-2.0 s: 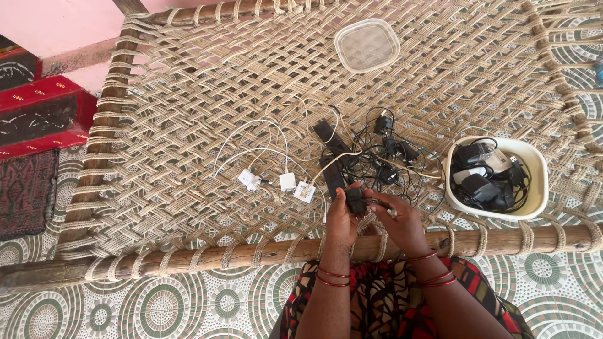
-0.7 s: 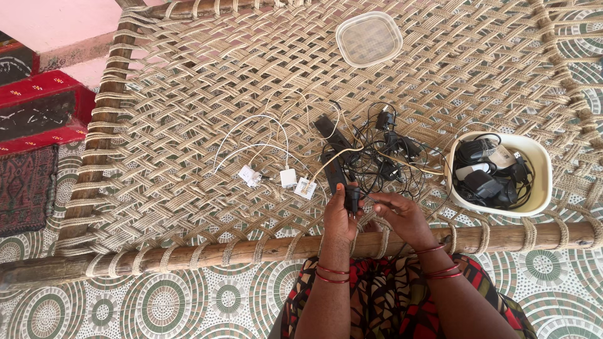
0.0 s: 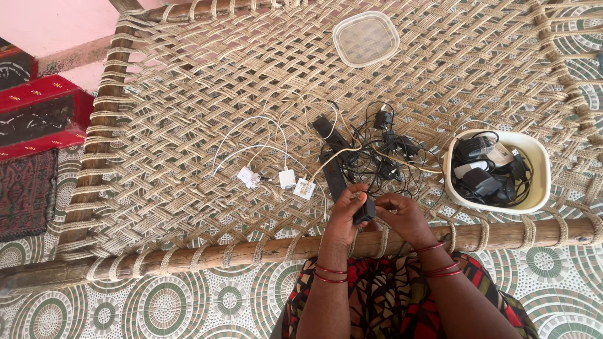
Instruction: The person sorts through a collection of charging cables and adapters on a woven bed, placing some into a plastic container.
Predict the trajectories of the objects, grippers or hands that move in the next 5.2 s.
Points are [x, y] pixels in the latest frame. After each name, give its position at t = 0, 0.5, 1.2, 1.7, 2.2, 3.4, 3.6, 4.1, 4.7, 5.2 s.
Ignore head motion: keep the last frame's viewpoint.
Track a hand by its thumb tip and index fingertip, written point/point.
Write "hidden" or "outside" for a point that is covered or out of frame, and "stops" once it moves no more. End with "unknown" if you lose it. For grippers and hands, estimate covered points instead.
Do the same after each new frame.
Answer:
black charger with cable: [365, 210] [363, 208] [364, 199] [359, 198] [368, 197] [363, 214] [363, 215] [364, 215] [380, 199] [361, 202]
left hand: [361, 194]/[364, 190] [356, 191]/[364, 199] [356, 204]/[362, 188] [351, 199]/[360, 183] [348, 192]/[372, 188] [350, 207]/[370, 217] [351, 206]/[371, 216] [355, 203]/[372, 215] [369, 200]/[378, 191] [345, 188]/[367, 192]
right hand: [375, 209]/[374, 204] [374, 213]/[368, 198] [370, 213]/[375, 198] [370, 215]/[371, 198] [373, 208]/[373, 200] [363, 238]/[366, 199] [362, 237]/[367, 201] [363, 237]/[366, 200] [370, 213]/[390, 191] [373, 212]/[378, 188]

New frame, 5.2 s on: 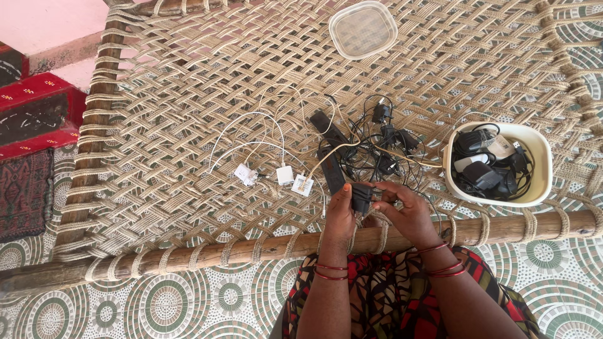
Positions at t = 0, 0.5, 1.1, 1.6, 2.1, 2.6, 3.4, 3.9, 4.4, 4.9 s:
black charger with cable: [361, 198] [367, 205] [371, 193] [369, 198] [377, 199] [364, 198] [373, 192] [368, 198] [377, 192] [369, 196]
left hand: [344, 184]/[367, 187] [358, 188]/[378, 186] [358, 185]/[373, 191] [360, 191]/[373, 201] [369, 187]/[378, 198] [353, 185]/[364, 208] [362, 187]/[372, 191] [356, 189]/[372, 204] [365, 188]/[374, 191] [357, 187]/[367, 205]
right hand: [373, 208]/[378, 184] [371, 213]/[371, 190] [377, 202]/[384, 184] [374, 208]/[375, 182] [377, 204]/[394, 198] [374, 206]/[373, 181] [376, 203]/[385, 185] [371, 212]/[373, 184] [376, 202]/[389, 189] [376, 206]/[376, 180]

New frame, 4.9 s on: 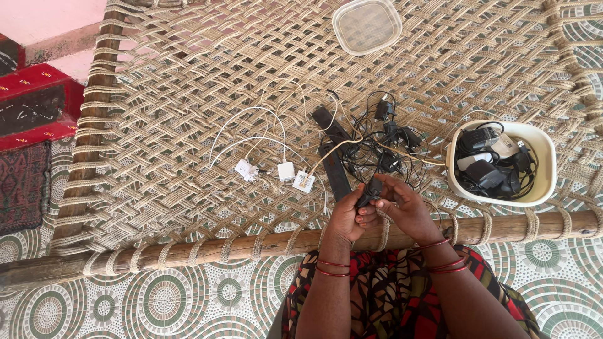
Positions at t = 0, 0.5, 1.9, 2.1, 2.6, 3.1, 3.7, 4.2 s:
black charger with cable: [369, 193] [379, 188] [367, 188] [353, 184] [346, 184] [369, 196] [376, 197] [360, 188]
left hand: [357, 184]/[367, 202] [373, 185]/[378, 188] [355, 181]/[368, 187] [339, 179]/[353, 184] [333, 178]/[345, 184] [355, 182]/[374, 201] [357, 181]/[373, 194] [352, 182]/[359, 183]
right hand: [376, 203]/[376, 178] [377, 200]/[389, 189] [375, 201]/[380, 190] [375, 204]/[372, 195] [370, 215]/[364, 208] [387, 192]/[378, 186] [393, 188]/[387, 188] [386, 190]/[381, 191]

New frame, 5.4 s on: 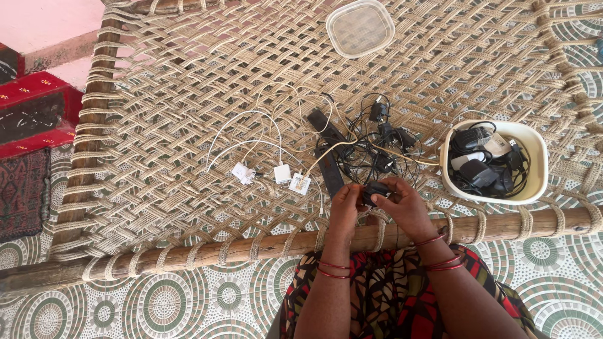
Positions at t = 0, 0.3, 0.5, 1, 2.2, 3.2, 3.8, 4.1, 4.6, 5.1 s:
black charger with cable: [374, 193] [378, 189] [373, 190] [360, 188] [351, 179] [363, 199] [371, 197] [378, 213] [378, 194] [391, 185]
left hand: [354, 185]/[365, 188] [370, 191]/[370, 179] [364, 189]/[365, 179] [348, 184]/[360, 185] [340, 183]/[350, 184] [371, 205]/[356, 201] [363, 201]/[364, 194] [375, 221]/[369, 215] [374, 202]/[368, 201] [380, 193]/[378, 190]
right hand: [375, 197]/[380, 183] [378, 194]/[382, 183] [379, 193]/[374, 181] [378, 200]/[375, 177] [386, 196]/[372, 191] [376, 200]/[374, 193] [380, 207]/[377, 208] [381, 201]/[378, 198] [375, 202]/[374, 176] [387, 194]/[387, 172]

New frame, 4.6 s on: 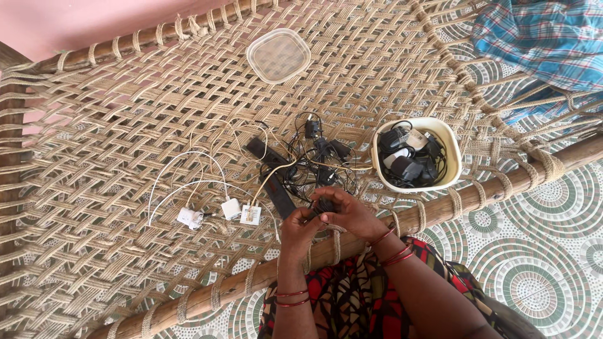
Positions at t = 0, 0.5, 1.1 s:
black charger with cable: [323, 207] [333, 195] [409, 160]
left hand: [322, 215]/[317, 216] [325, 205]/[324, 202] [328, 205]/[330, 192]
right hand: [321, 216]/[315, 191] [330, 205]/[327, 183] [401, 169]/[407, 148]

